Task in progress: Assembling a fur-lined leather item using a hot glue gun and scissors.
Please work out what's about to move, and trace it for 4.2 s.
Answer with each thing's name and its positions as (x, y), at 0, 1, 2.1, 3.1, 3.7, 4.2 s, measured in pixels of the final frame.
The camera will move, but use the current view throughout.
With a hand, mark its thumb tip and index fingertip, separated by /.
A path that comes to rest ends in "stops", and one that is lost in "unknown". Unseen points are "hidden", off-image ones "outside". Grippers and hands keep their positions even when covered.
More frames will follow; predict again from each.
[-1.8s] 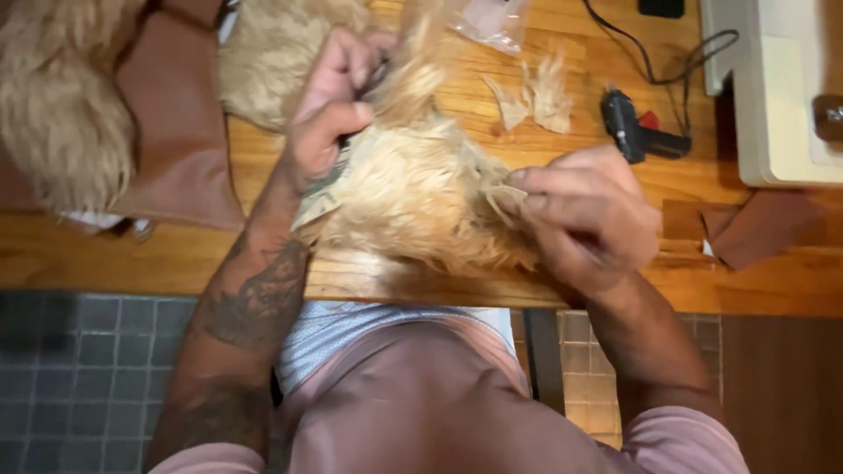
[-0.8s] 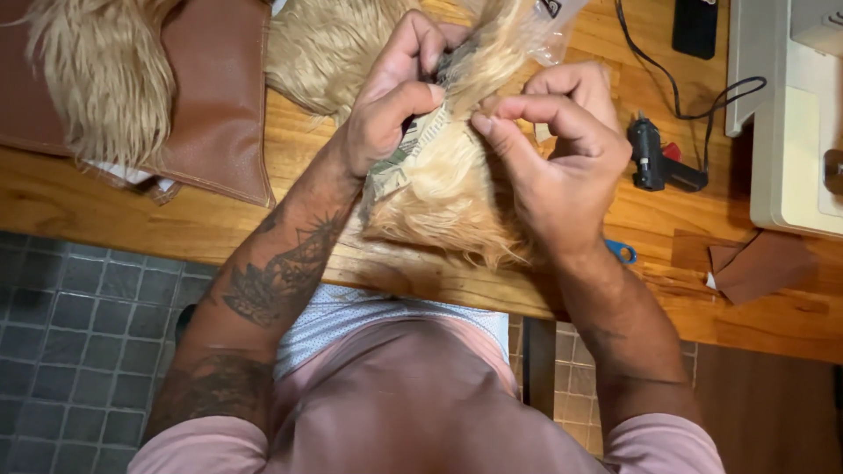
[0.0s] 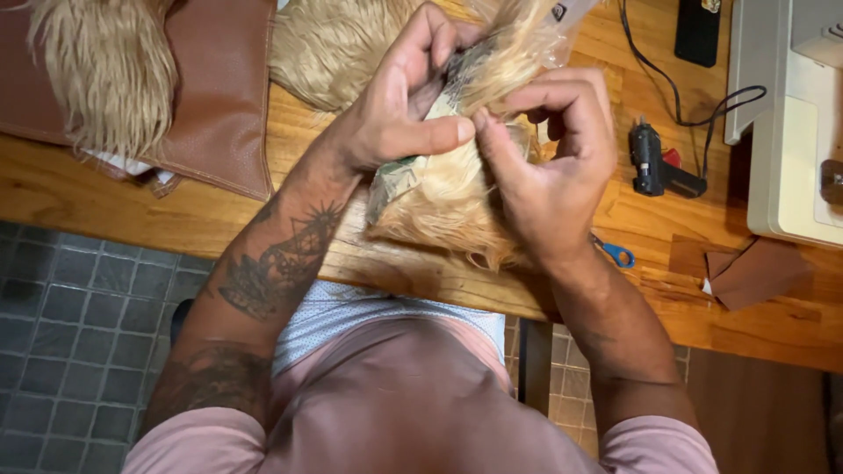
fur-covered paper animal mask: (445, 178) (468, 176) (439, 178) (434, 178) (471, 178) (474, 176)
left hand: (465, 124)/(439, 62) (462, 120)/(443, 65) (439, 129)/(438, 62) (454, 123)/(446, 66) (467, 112)/(451, 60) (465, 114)/(459, 62)
right hand: (486, 109)/(514, 103) (470, 119)/(525, 88) (445, 174)/(475, 130) (463, 148)/(479, 132) (472, 111)/(489, 30) (587, 21)/(596, 46)

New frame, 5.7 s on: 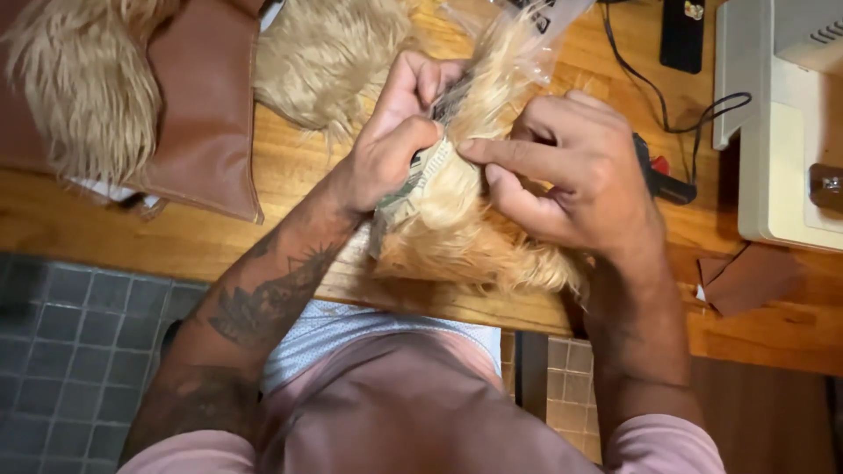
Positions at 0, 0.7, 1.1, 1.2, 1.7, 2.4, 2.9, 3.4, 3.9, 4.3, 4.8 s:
fur-covered paper animal mask: (454, 211) (463, 206) (458, 208) (449, 212) (449, 207) (432, 211) (419, 205) (388, 210) (406, 212) (416, 227) (440, 235)
left hand: (431, 136)/(427, 99) (436, 122)/(439, 61) (401, 109)/(400, 77) (397, 104)/(418, 113) (392, 107)/(406, 119) (395, 56)/(419, 117) (360, 39)/(410, 107) (344, 36)/(400, 95) (409, 110)/(392, 112) (448, 153)/(425, 164) (445, 225)/(416, 201)
right hand: (492, 164)/(467, 148) (470, 162)/(472, 72) (462, 150)/(472, 67) (454, 151)/(461, 83) (498, 93)/(469, 91) (507, 102)/(511, 86) (566, 86)/(564, 66) (481, 157)/(484, 93) (487, 150)/(478, 158) (506, 146)/(476, 151) (519, 147)/(475, 128)

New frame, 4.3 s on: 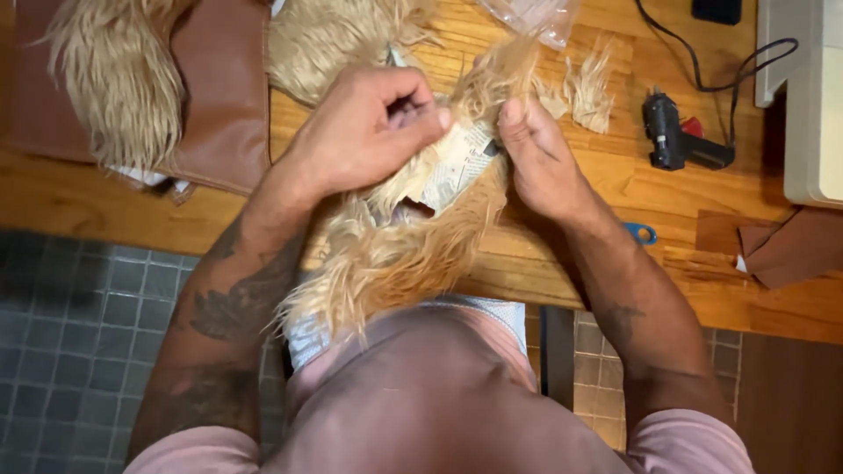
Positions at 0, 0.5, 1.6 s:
fur-covered paper animal mask: (421, 198) (443, 203) (434, 193)
left hand: (449, 119)/(427, 131) (447, 192)/(417, 168) (404, 145)/(396, 168)
right hand: (509, 107)/(481, 117) (518, 105)/(476, 92) (490, 124)/(482, 93)

